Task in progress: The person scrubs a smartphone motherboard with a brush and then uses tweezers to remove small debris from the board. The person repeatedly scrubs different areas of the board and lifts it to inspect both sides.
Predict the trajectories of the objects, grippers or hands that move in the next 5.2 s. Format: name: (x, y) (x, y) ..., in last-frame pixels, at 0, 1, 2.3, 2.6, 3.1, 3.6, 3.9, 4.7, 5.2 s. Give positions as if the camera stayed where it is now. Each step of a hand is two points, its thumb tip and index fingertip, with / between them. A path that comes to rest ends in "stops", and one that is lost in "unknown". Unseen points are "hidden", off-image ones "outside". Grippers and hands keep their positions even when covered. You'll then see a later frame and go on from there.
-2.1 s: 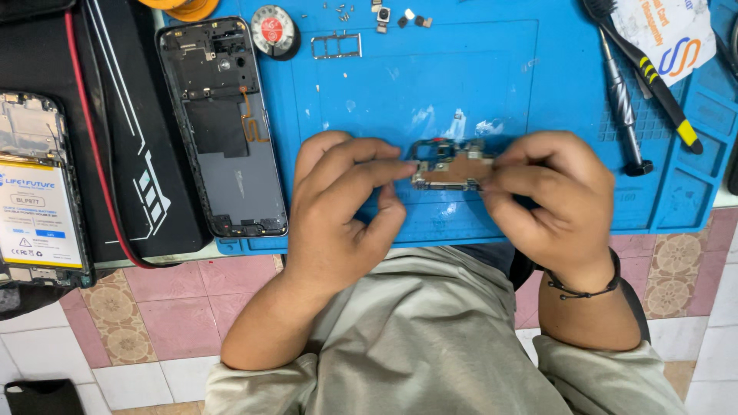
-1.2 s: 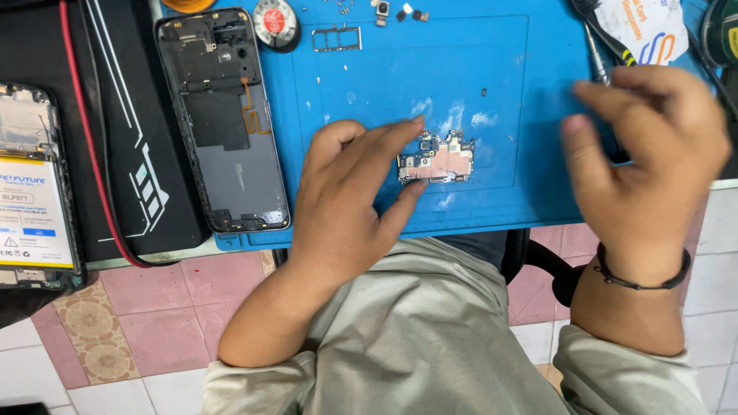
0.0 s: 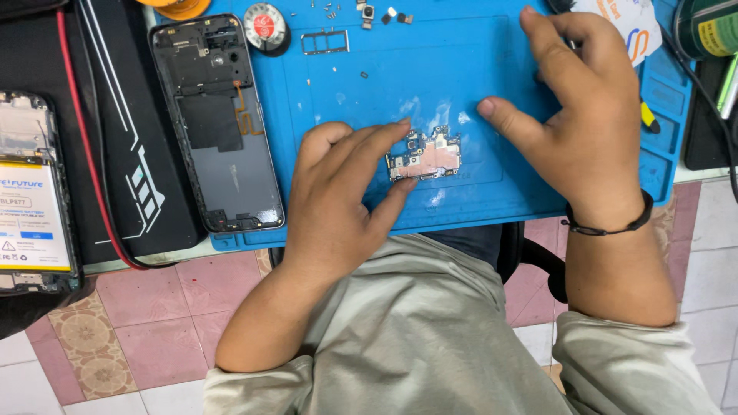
left hand: (412, 183)/(407, 123) (412, 184)/(407, 125) (409, 185)/(405, 126) (408, 186)/(403, 128) (409, 185)/(404, 128) (410, 186)/(403, 129) (410, 185)/(404, 131) (402, 176)/(403, 121) (400, 173)/(398, 120)
right hand: (483, 114)/(521, 40) (488, 116)/(509, 63) (494, 123)/(505, 60) (491, 151)/(498, 90) (501, 153)/(527, 105) (499, 176)/(504, 120) (495, 175)/(512, 112) (454, 160)/(452, 116) (459, 158)/(473, 127)

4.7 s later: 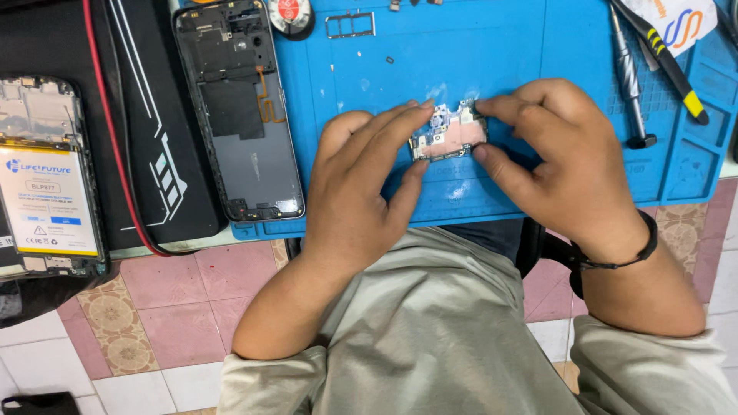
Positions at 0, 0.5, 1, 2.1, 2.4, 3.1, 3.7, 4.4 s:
smartphone motherboard: (449, 134) (453, 130) (449, 129) (447, 126) (446, 125) (446, 124) (449, 119) (454, 126)
left hand: (423, 166)/(429, 107) (421, 162)/(423, 107) (418, 162)/(416, 109) (420, 160)/(415, 106) (420, 161)/(412, 105) (422, 161)/(415, 106) (429, 163)/(417, 101) (439, 181)/(432, 132)
right hand: (479, 151)/(480, 103) (484, 149)/(501, 116) (460, 179)/(460, 155) (457, 156)/(469, 149) (456, 157)/(469, 145) (461, 156)/(469, 139) (459, 158)/(484, 77) (451, 169)/(513, 69)

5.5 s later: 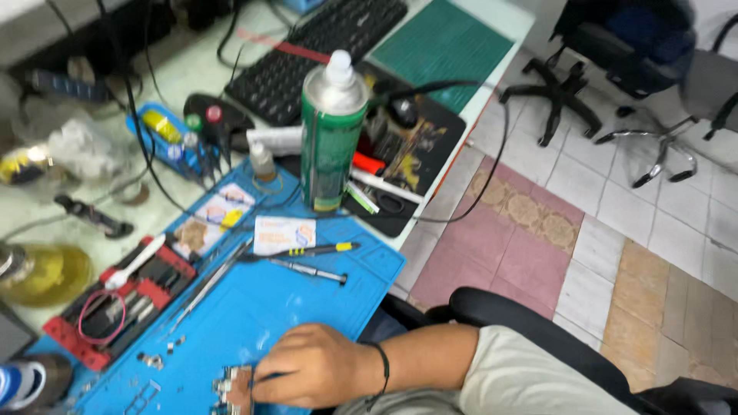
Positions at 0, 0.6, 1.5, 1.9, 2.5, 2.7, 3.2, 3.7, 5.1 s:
smartphone motherboard: (234, 391) (248, 366) (227, 388) (229, 385) (234, 385) (236, 383) (236, 384) (235, 386) (240, 383)
right hand: (275, 398)/(262, 398) (282, 362)/(270, 359) (256, 389)/(256, 382) (254, 386)/(260, 373) (254, 384)/(258, 368) (256, 384)/(260, 371) (257, 387)/(259, 379) (260, 388)/(257, 381) (262, 387)/(254, 375)

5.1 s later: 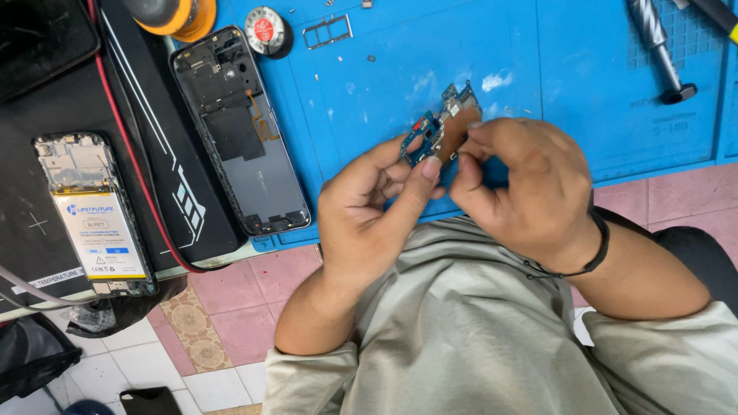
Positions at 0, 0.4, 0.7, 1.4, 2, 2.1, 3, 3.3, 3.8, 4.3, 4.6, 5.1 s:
smartphone motherboard: (444, 128) (440, 132) (439, 133) (450, 132) (446, 136) (447, 136) (460, 148) (450, 144) (442, 138) stops
left hand: (431, 174)/(424, 134) (428, 174)/(421, 133) (438, 176)/(427, 134) (438, 173)/(427, 132) (424, 177)/(420, 136) (424, 176)/(421, 135) (430, 181)/(417, 126) (429, 179)/(413, 126) (419, 177)/(402, 134) stops
right hand: (461, 152)/(481, 130) (459, 163)/(487, 129) (457, 155)/(475, 120) (470, 152)/(494, 141) (628, 100)/(615, 97) (634, 94)/(631, 87) (495, 171)/(501, 95) (487, 162)/(500, 121) (452, 193)/(453, 177) (461, 188)/(462, 176) (465, 190)/(468, 178) (467, 194)/(469, 181)

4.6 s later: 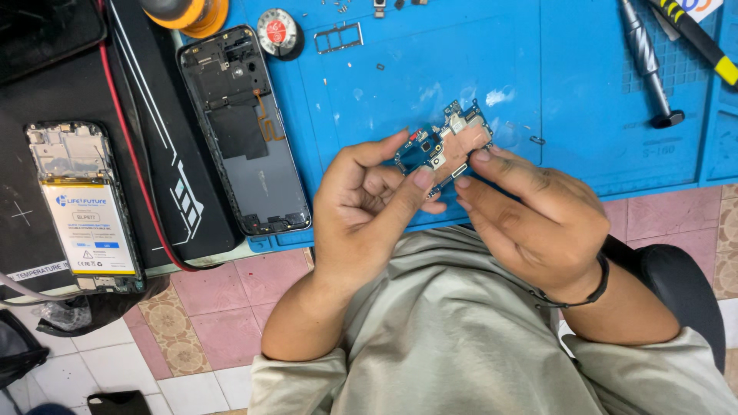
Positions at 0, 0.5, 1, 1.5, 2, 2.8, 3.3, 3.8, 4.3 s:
smartphone motherboard: (447, 145) (445, 144) (445, 145) (443, 145) (436, 146) (435, 150) (434, 146) (424, 132) (418, 121)
curved metal tweezers: hidden hidden outside outside outside outside outside (587, 63) (487, 187)
left hand: (421, 182)/(407, 138) (422, 182)/(405, 139) (421, 182)/(400, 144) (420, 183)/(395, 150) (416, 184)/(394, 152) (414, 186)/(392, 152) (412, 185)/(391, 150) (406, 176)/(376, 146) (403, 169)/(367, 144)
right hand: (466, 196)/(471, 184) (468, 200)/(473, 186) (596, 127)/(622, 130) (543, 73)/(549, 56) outside outside outside (616, 82)/(645, 80) (490, 203)/(489, 173)

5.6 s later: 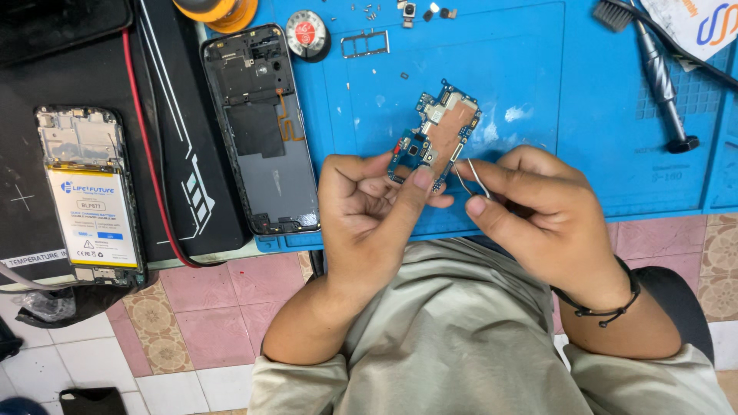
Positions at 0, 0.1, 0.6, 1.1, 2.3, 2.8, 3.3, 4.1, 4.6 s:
curved metal tweezers: (483, 194) (482, 193) (476, 194) (472, 195) (472, 195) (475, 197) (473, 196) (473, 196) (518, 177)
right hand: (471, 206)/(466, 168) (470, 206)/(466, 167) (464, 203)/(466, 165) (458, 199)/(465, 161) (459, 199)/(464, 159) (461, 202)/(465, 163) (461, 198)/(466, 158) (461, 202)/(466, 163) (502, 190)/(496, 149)

